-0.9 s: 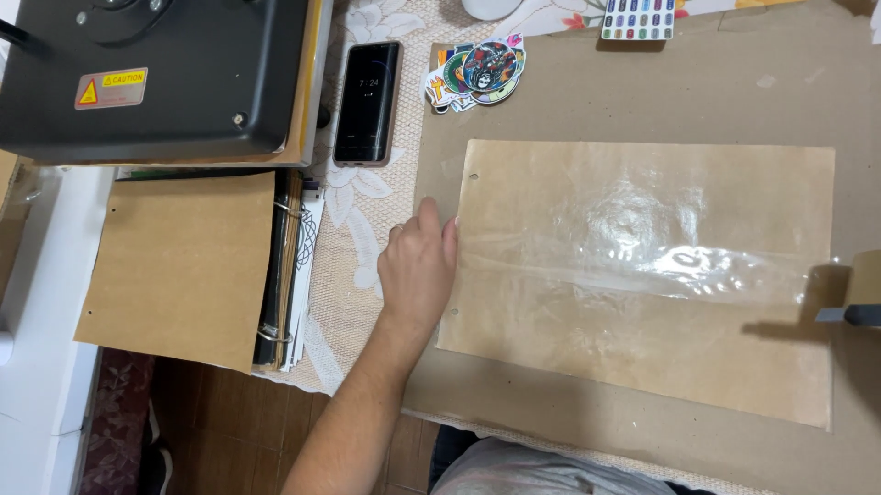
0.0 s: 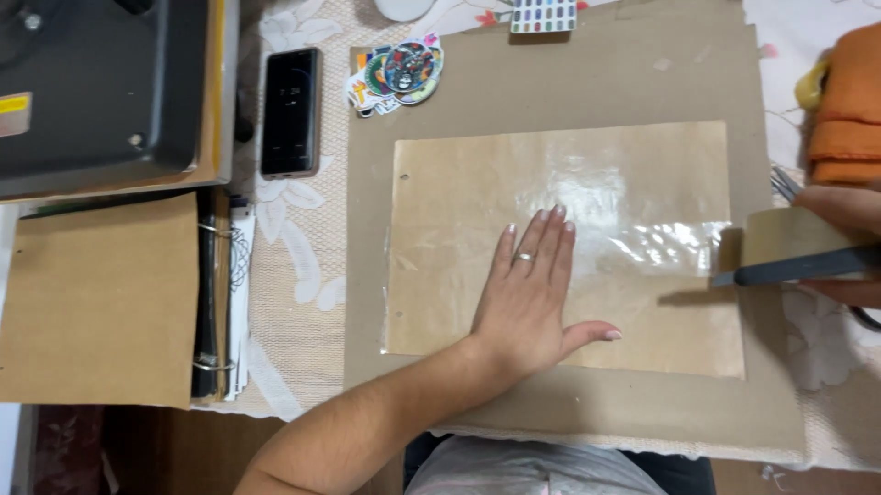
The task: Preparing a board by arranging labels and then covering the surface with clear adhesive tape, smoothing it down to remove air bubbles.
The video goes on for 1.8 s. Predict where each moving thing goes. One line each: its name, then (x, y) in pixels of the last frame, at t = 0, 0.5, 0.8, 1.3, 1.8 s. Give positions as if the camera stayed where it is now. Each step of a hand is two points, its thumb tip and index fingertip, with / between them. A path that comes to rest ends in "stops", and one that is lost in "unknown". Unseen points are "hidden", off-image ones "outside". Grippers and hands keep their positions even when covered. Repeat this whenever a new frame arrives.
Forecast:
brown hole-punched paper sheet: (557, 247) (574, 243) (541, 243) (520, 242) (515, 244)
roll of clear tape: hidden (802, 248) (786, 243) (776, 238) (816, 248)
black utility knife: hidden (812, 266) (797, 264) (788, 257) (820, 258)
left hand: (618, 330)/(566, 221) (700, 346)/(678, 232) (663, 334)/(633, 226) (646, 332)/(613, 224) (647, 333)/(624, 227)

